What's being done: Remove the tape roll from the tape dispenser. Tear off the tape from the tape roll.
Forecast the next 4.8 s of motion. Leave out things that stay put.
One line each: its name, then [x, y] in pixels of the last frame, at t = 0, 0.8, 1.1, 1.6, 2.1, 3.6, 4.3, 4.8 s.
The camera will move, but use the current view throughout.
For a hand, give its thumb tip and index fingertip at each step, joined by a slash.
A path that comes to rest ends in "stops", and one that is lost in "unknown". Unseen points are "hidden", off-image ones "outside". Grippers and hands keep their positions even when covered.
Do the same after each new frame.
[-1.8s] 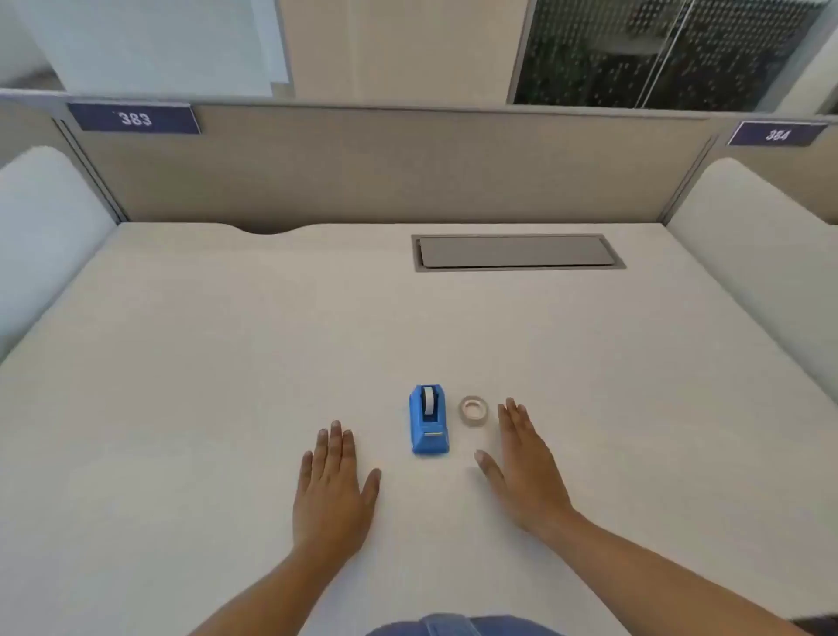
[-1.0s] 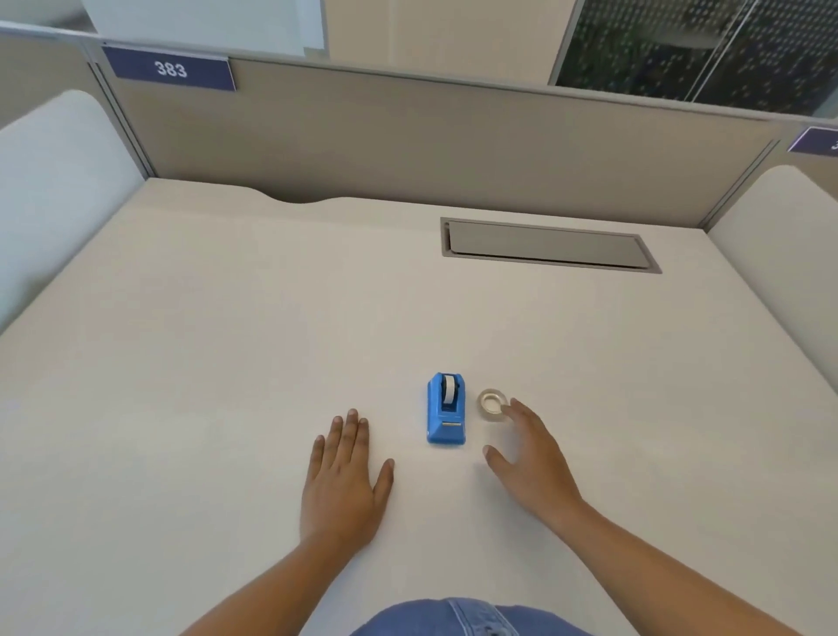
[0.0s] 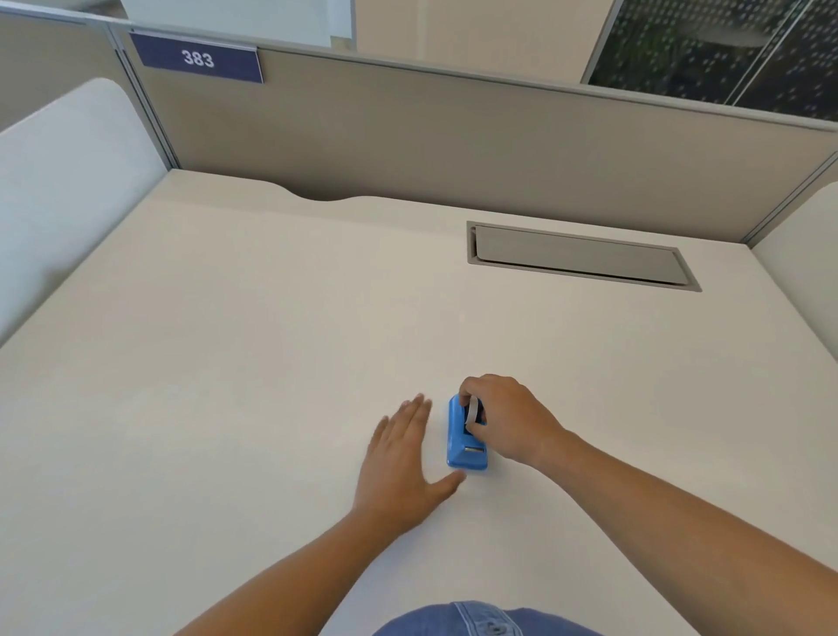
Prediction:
small white tape roll: [473, 409] [474, 409] [472, 405] [472, 390] [485, 456] [497, 504] [490, 485] [534, 421]
black dispenser spindle: [478, 412] [480, 412] [478, 409] [479, 392] [477, 458] [495, 498] [470, 483] [469, 463]
left hand: [464, 468]/[428, 394] [486, 464]/[449, 365] [486, 464]/[452, 373] [482, 465]/[456, 378] [489, 506]/[478, 428] [484, 506]/[490, 495] [457, 490]/[475, 499] [455, 466]/[466, 469]
right hand: [478, 420]/[465, 408] [476, 420]/[465, 408] [478, 420]/[465, 405] [478, 410]/[466, 393] [481, 476]/[477, 459] [494, 537]/[504, 486] [489, 511]/[493, 463] [532, 432]/[536, 403]

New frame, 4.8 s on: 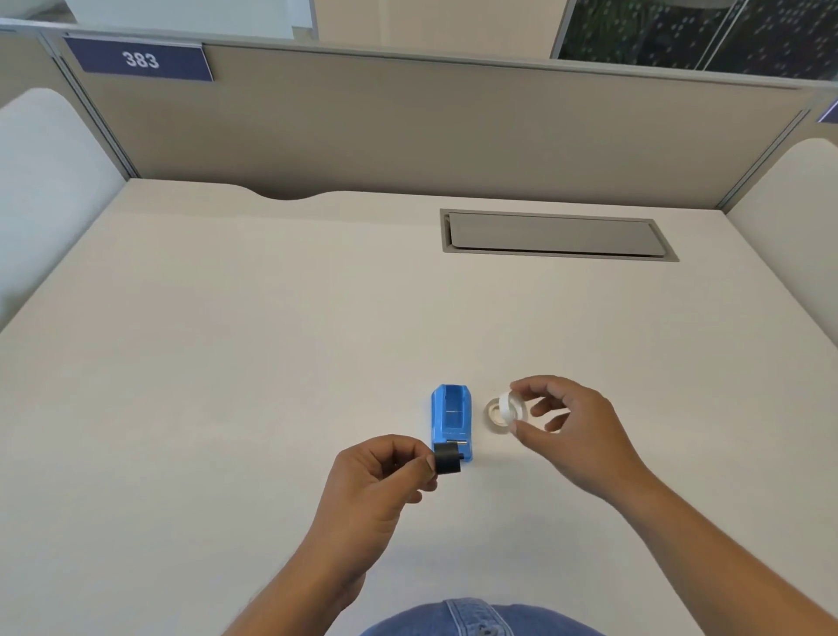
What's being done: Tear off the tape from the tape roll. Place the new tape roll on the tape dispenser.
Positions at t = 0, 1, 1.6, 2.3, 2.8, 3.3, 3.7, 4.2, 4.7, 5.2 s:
small white tape roll: [512, 409] [522, 399] hidden hidden hidden hidden [526, 388] stops
clear tape roll: [495, 416] [495, 416] [501, 410] [503, 479] [481, 514] [467, 504] [463, 473] [468, 442] [460, 416] [457, 392]
black dispenser spindle: [448, 458] [444, 433] [447, 445] [455, 477] [463, 508] [479, 503] [475, 475] [471, 441] [469, 415] [465, 390]
left hand: [428, 464]/[441, 466] [425, 439]/[437, 439] [432, 455]/[442, 456] [434, 484]/[446, 487] [464, 513]/[462, 521] [456, 508]/[461, 517] [452, 478]/[458, 485] [453, 449]/[461, 426] [452, 417]/[457, 415] [446, 388]/[454, 386]
right hand: [509, 421]/[512, 391] [508, 419]/[505, 384] [494, 422]/[488, 391] [499, 504]/[497, 460] [471, 541]/[470, 489] [460, 567]/[460, 437] [482, 494]/[466, 458] [487, 459]/[478, 430] [481, 421]/[474, 417] [475, 396]/[471, 390]

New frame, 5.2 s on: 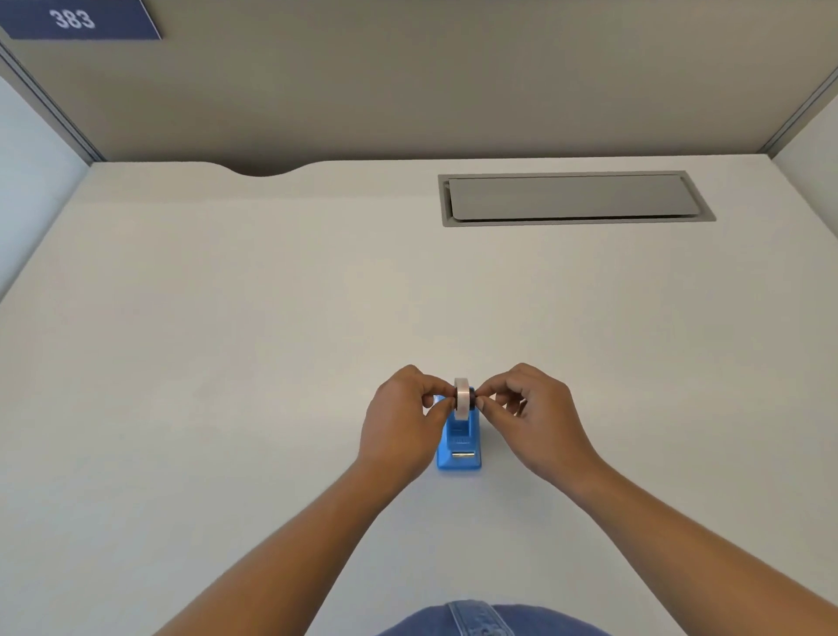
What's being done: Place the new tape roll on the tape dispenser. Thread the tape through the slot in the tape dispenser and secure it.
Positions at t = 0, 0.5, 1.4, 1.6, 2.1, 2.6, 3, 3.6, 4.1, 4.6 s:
left hand: [449, 395]/[458, 394] [447, 401]/[451, 392] [450, 411]/[453, 387] [446, 412]/[453, 388] [476, 466]/[453, 380] [475, 457]/[449, 371] [471, 456]/[446, 362] [474, 456]/[456, 390] [474, 458]/[456, 394] [473, 457]/[457, 403]
right hand: [483, 402]/[477, 397] [477, 409]/[472, 403] [472, 413]/[468, 392] [468, 415]/[462, 390] [464, 407]/[459, 395] [465, 416]/[459, 394] [468, 417]/[461, 390] [465, 417]/[458, 389] [469, 417]/[462, 390] [466, 412]/[464, 401]

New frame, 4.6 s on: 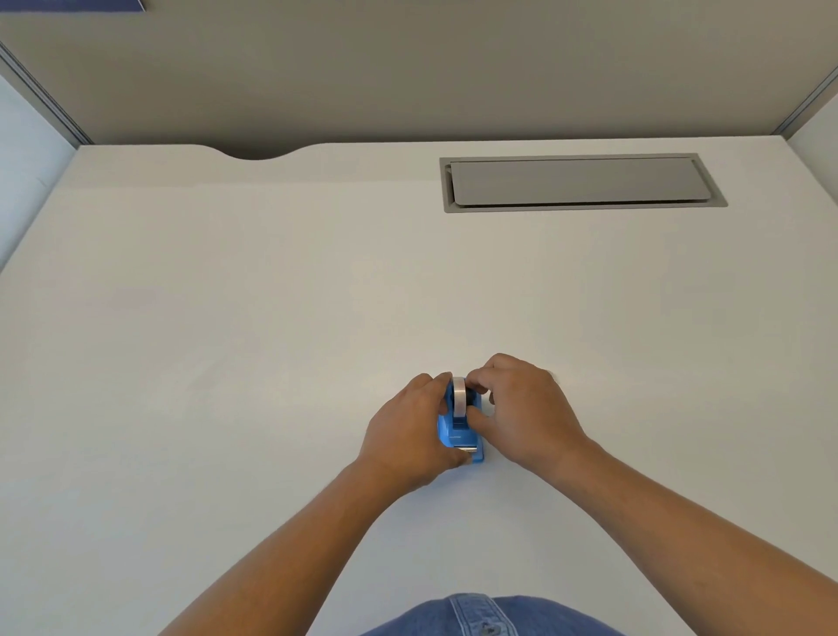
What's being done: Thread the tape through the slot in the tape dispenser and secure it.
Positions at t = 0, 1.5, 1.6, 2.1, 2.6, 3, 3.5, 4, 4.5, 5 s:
clear tape roll: [460, 397] [459, 401] [460, 402] [459, 403] [458, 403] [459, 402] [459, 400] [461, 414] [467, 428] [467, 428]
left hand: [476, 451]/[459, 396] [486, 451]/[462, 392] [488, 446]/[459, 388] [460, 395]/[459, 380] [450, 370]/[454, 374] [444, 374]/[450, 377] [448, 397]/[451, 409] [445, 450]/[442, 409] [472, 474]/[445, 379] [462, 474]/[444, 384]
right hand: [468, 405]/[467, 394] [462, 429]/[459, 378] [457, 424]/[458, 382] [455, 417]/[455, 382] [455, 415]/[458, 379] [456, 417]/[458, 382] [467, 424]/[463, 410] [470, 434]/[467, 436] [472, 457]/[468, 456] [485, 467]/[477, 466]

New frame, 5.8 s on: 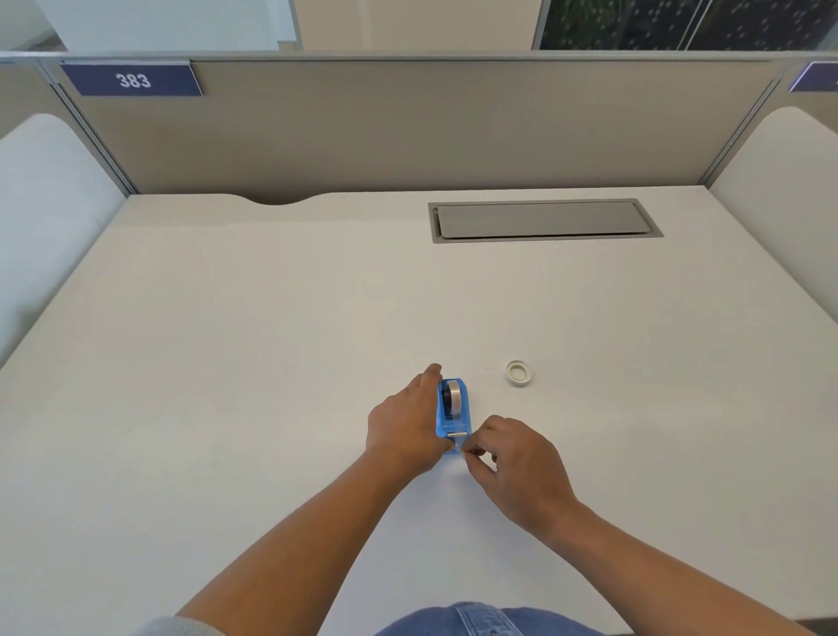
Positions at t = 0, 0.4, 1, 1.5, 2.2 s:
left hand: [452, 440]/[434, 366] [459, 440]/[435, 369] [454, 440]/[435, 368] [445, 440]/[436, 367] [426, 432]/[434, 367]
right hand: [470, 453]/[468, 455] [469, 461]/[469, 461] [467, 463]/[463, 461] [457, 446]/[468, 434] [454, 449]/[472, 437]

